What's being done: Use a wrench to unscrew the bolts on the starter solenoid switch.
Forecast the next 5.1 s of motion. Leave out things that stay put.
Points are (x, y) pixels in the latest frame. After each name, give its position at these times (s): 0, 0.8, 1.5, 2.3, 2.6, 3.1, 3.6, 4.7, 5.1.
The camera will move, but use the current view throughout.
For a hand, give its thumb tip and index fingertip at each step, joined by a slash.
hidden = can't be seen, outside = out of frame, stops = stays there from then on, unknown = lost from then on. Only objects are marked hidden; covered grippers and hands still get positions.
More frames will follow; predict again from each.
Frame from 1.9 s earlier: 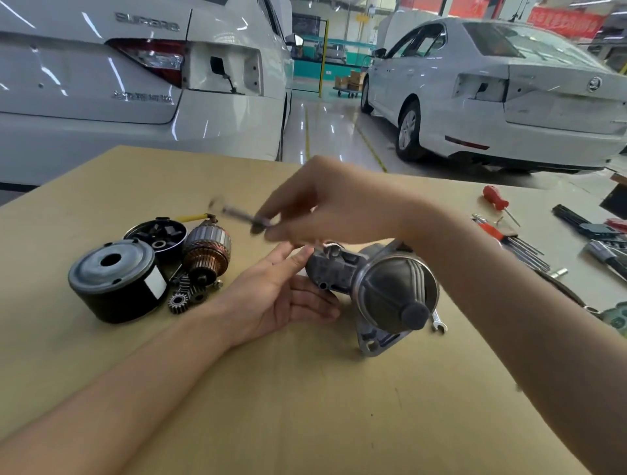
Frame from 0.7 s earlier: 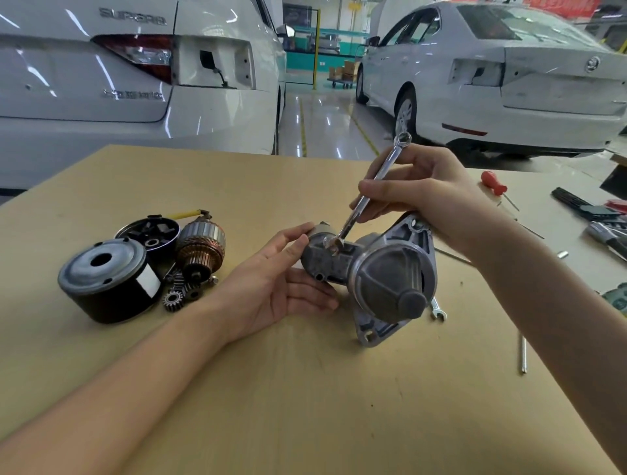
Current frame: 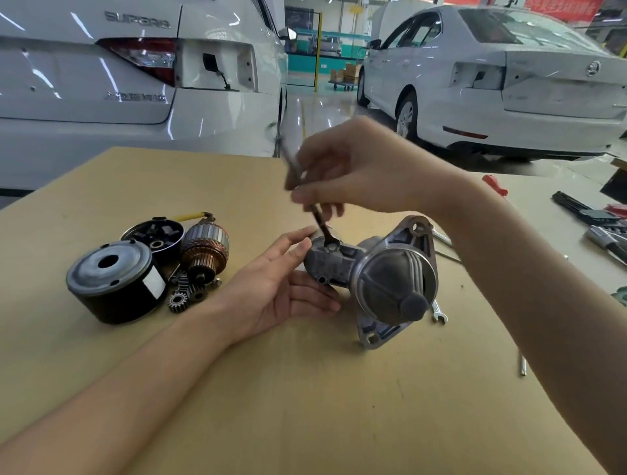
silver combination wrench: (303, 189) (382, 191) (373, 193) (260, 279) (365, 175) (377, 195) (374, 194) (350, 170) (376, 196)
left hand: (311, 245)/(326, 237) (311, 245)/(325, 234) (310, 246)/(326, 235) (314, 261)/(336, 284) (312, 248)/(327, 239) stops
right hand: (295, 199)/(292, 194) (377, 190)/(377, 182) (356, 195)/(365, 186) (267, 275)/(261, 269) (357, 187)/(356, 164) (369, 196)/(377, 185) (368, 200)/(373, 181) (344, 173)/(343, 163) (369, 198)/(376, 185)

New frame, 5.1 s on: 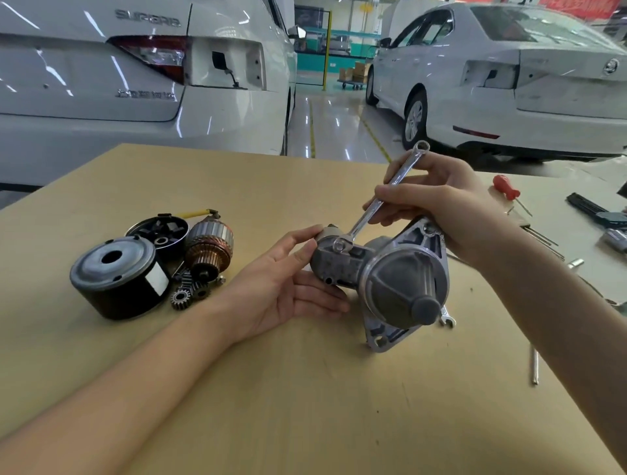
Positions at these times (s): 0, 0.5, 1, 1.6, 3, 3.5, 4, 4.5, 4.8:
silver combination wrench: (383, 195) (357, 179) (309, 195) (387, 198) (387, 195) (383, 193) (373, 188) (256, 263) (380, 187)
left hand: (316, 247)/(332, 235) (316, 247)/(330, 236) (315, 249)/(332, 242) (315, 247)/(331, 236) (314, 248)/(330, 238) (313, 249)/(331, 236) (314, 250)/(330, 236) (310, 255)/(339, 270) (315, 251)/(332, 238)
right hand: (376, 197)/(383, 184) (348, 189)/(349, 177) (299, 187)/(289, 181) (384, 203)/(383, 190) (378, 198)/(377, 190) (372, 196)/(375, 186) (361, 190)/(364, 183) (264, 263)/(251, 260) (371, 190)/(375, 179)

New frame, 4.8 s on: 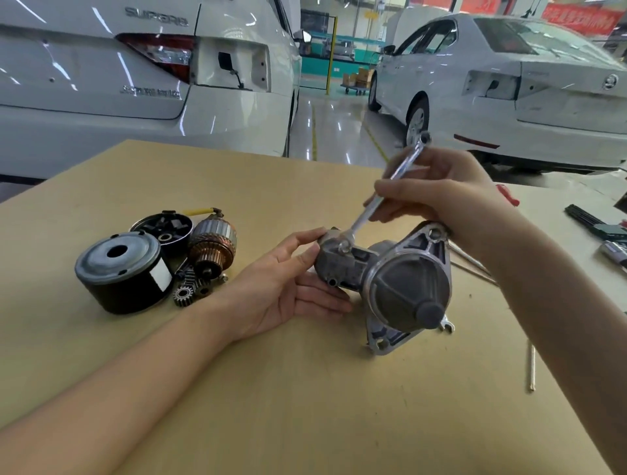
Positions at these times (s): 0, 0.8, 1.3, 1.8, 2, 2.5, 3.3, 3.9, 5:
silver combination wrench: (385, 191) (371, 189) (305, 191) (388, 196) (389, 198) (384, 194) (375, 190) (360, 154) (393, 205)
right hand: (377, 194)/(380, 183) (362, 193)/(364, 187) (306, 217)/(294, 207) (376, 202)/(378, 192) (380, 204)/(378, 194) (371, 197)/(374, 190) (368, 199)/(366, 190) (356, 170)/(342, 165) (412, 216)/(406, 197)

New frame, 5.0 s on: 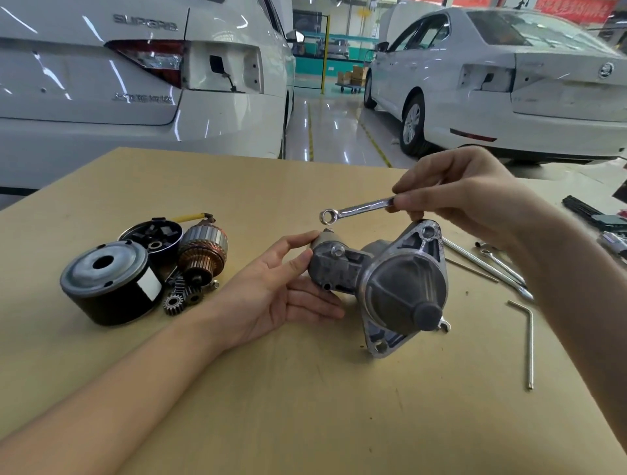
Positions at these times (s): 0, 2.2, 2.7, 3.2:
silver combination wrench: (380, 205) (283, 217) (301, 224) (325, 233)
right hand: (399, 215)/(392, 196) (262, 218)/(258, 211) unknown

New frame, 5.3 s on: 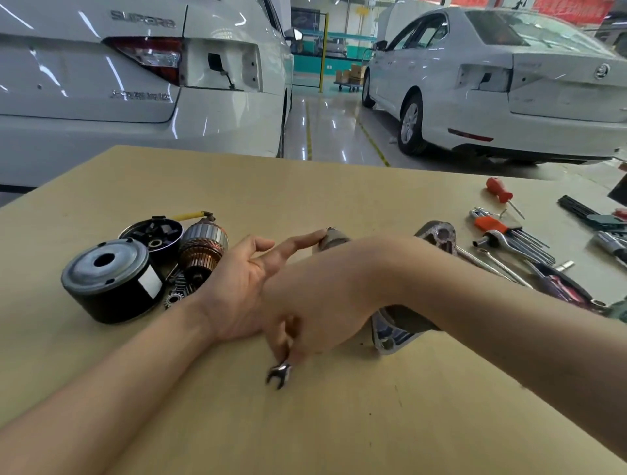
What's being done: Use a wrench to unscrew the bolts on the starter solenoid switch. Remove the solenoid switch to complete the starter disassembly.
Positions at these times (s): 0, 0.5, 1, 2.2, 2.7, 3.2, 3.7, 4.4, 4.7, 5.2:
silver combination wrench: hidden (422, 147) (366, 233) (369, 219) (375, 209) (376, 206) (439, 156) (432, 239) (444, 275) (455, 258)
gray cast starter drive housing: hidden (402, 287) (396, 299) (391, 286) (391, 286) (391, 286) (391, 286) (383, 288) (395, 331) (404, 316)
cylindrical solenoid switch: hidden (331, 241) (327, 241) (323, 242) (323, 242) (323, 242) (323, 242) (323, 244) (310, 221) (283, 208)
small steel bolt: hidden (347, 249) (342, 252) (332, 237) (252, 249) (234, 270) (213, 294) stops
cream plastic fork lever: hidden hidden hidden hidden hidden hidden hidden hidden (337, 264) (310, 313)

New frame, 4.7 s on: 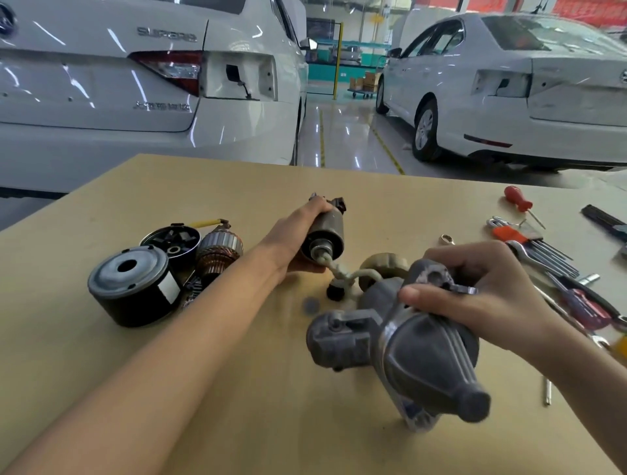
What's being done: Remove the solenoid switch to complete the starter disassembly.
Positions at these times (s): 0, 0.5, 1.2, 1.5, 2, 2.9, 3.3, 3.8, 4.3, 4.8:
silver combination wrench: (460, 289) (471, 271) (512, 251) (503, 251) (497, 251) (481, 259) (491, 240) (405, 307) (521, 241) (519, 319)
gray cast starter drive housing: (409, 346) (418, 329) (461, 337) (465, 335) (466, 335) (475, 359) (475, 359) (475, 359) (475, 359) (473, 365)
cylindrical solenoid switch: (324, 231) (298, 218) (286, 228) (326, 237) (335, 243) (338, 256) (321, 269) (336, 256) (296, 250) (268, 299)
cream plastic fork lever: (351, 275) (324, 325) stops
left hand: (333, 206)/(332, 225) (302, 192)/(319, 210) (291, 207)/(319, 213) (336, 253)/(339, 193) (353, 292)/(361, 202) (360, 270)/(353, 220) (321, 219)/(360, 276) (315, 215)/(380, 243) (318, 210)/(307, 232) (290, 271)/(245, 285)
right hand: (398, 291)/(422, 302) (421, 275)/(420, 281) (481, 279)/(456, 282) (486, 292)/(457, 279) (501, 287)/(456, 275) (446, 286)/(442, 276) (443, 240)/(436, 254) (376, 297)/(364, 262) (444, 231)/(429, 182) (467, 408)/(426, 330)

